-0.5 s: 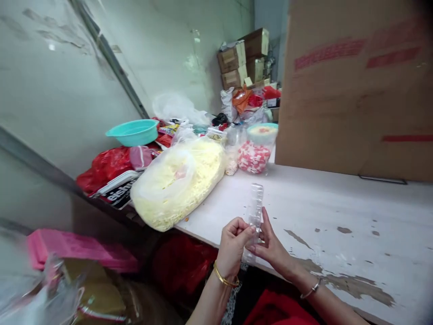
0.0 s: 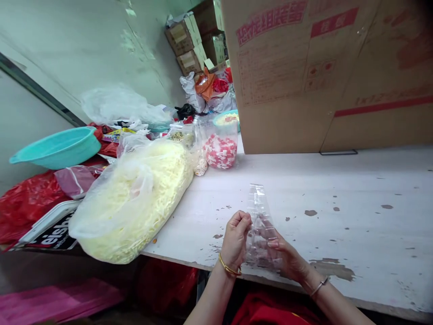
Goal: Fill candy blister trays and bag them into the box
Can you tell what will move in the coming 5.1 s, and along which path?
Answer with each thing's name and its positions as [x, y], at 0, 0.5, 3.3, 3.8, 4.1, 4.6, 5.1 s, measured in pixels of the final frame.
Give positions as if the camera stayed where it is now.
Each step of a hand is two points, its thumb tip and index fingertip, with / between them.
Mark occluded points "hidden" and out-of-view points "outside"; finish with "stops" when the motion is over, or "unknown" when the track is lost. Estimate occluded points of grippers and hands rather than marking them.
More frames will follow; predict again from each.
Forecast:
stack of clear blister trays: hidden hidden hidden hidden hidden [212, 290] [356, 257]
clear blister tray: [256, 224] [230, 199] hidden hidden hidden [207, 194] [207, 194]
clear blister tray: [265, 242] [285, 211] hidden hidden hidden [229, 191] [229, 191]
left hand: [251, 216]/[248, 224] [222, 194]/[221, 199] unknown
right hand: [269, 242]/[258, 217] [288, 227]/[277, 209] unknown

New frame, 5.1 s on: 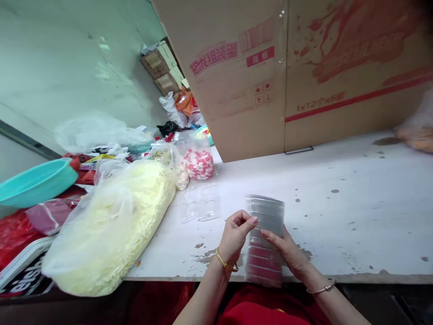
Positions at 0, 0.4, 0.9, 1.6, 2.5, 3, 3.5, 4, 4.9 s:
stack of clear blister trays: [265, 240] [284, 225] [281, 215] [284, 210] [286, 198] [328, 206] [323, 200] [325, 201] [354, 196]
clear blister tray: hidden [250, 216] [231, 196] stops
clear blister tray: hidden hidden hidden [266, 198] [254, 186] stops
clear blister tray: hidden hidden hidden hidden hidden [288, 186] [284, 176] stops
left hand: [256, 218]/[250, 227] [247, 184]/[246, 192] [231, 181]/[229, 180] [270, 180]/[266, 189] [286, 183]/[282, 188] [287, 164]/[285, 172] [291, 173]/[290, 172] [334, 179]/[322, 187] [347, 176]/[343, 180]
right hand: [264, 230]/[262, 217] [293, 213]/[289, 214] [280, 202]/[279, 203] [289, 199]/[286, 201] [288, 189]/[286, 186] [338, 195]/[334, 197] [326, 191]/[322, 192] [330, 193]/[322, 193] [352, 186]/[357, 183]

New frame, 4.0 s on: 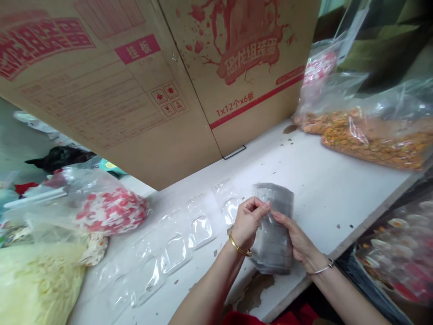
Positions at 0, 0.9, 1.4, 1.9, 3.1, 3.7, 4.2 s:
stack of clear blister trays: [273, 228] [293, 211] [311, 212] [344, 213] hidden [331, 209] hidden
clear blister tray: hidden hidden [295, 200] [282, 164] [282, 164] [282, 164] hidden
left hand: [273, 204]/[265, 213] [282, 192]/[280, 194] [291, 173]/[284, 183] [260, 159]/[253, 159] [275, 139]/[273, 144] [351, 182]/[334, 189] [302, 132]/[300, 138]
right hand: [273, 214]/[268, 212] [288, 200]/[290, 189] [319, 199]/[313, 198] [345, 199]/[341, 200] unknown

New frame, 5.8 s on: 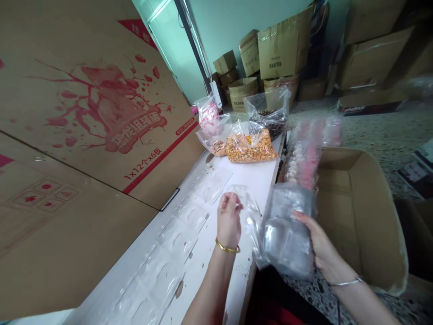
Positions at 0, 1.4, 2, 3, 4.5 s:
stack of clear blister trays: hidden [291, 259] [304, 267] [310, 306] [304, 319]
clear blister tray: [250, 223] [252, 189] stops
clear blister tray: hidden [242, 254] [250, 212] stops
clear blister tray: hidden hidden hidden [233, 244] [243, 244]
left hand: [235, 194]/[234, 201] [221, 224]/[224, 232] [227, 215]/[222, 216] [213, 251]/[210, 250] [197, 289]/[192, 289]

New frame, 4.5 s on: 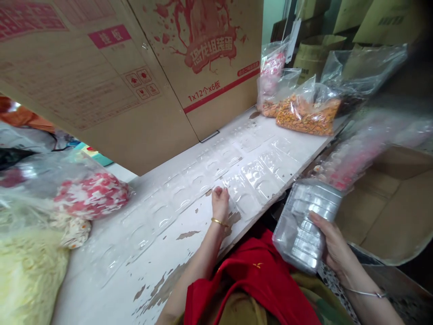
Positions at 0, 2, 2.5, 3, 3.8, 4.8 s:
stack of clear blister trays: [308, 225] [208, 298] [202, 296] [195, 294] [215, 269] [201, 297]
clear blister tray: [241, 194] [240, 209] stops
clear blister tray: hidden hidden [184, 260] [146, 295] [146, 295] hidden
clear blister tray: hidden hidden hidden hidden [148, 300] [139, 315]
left hand: [227, 188]/[221, 189] [195, 284]/[194, 295] [167, 251]/[171, 251] [181, 298]/[188, 294] [128, 292]/[134, 294] outside
right hand: [307, 215]/[306, 209] [204, 291]/[203, 271] unknown

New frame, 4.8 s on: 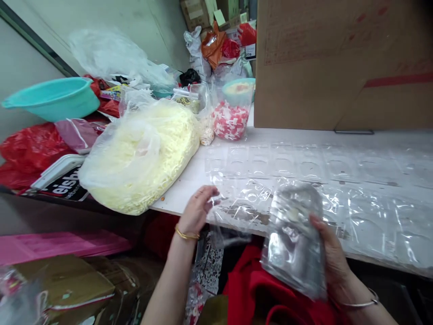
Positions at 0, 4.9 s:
left hand: [213, 190]/[213, 195] outside
right hand: [306, 217]/[296, 216] [238, 236]/[238, 221]

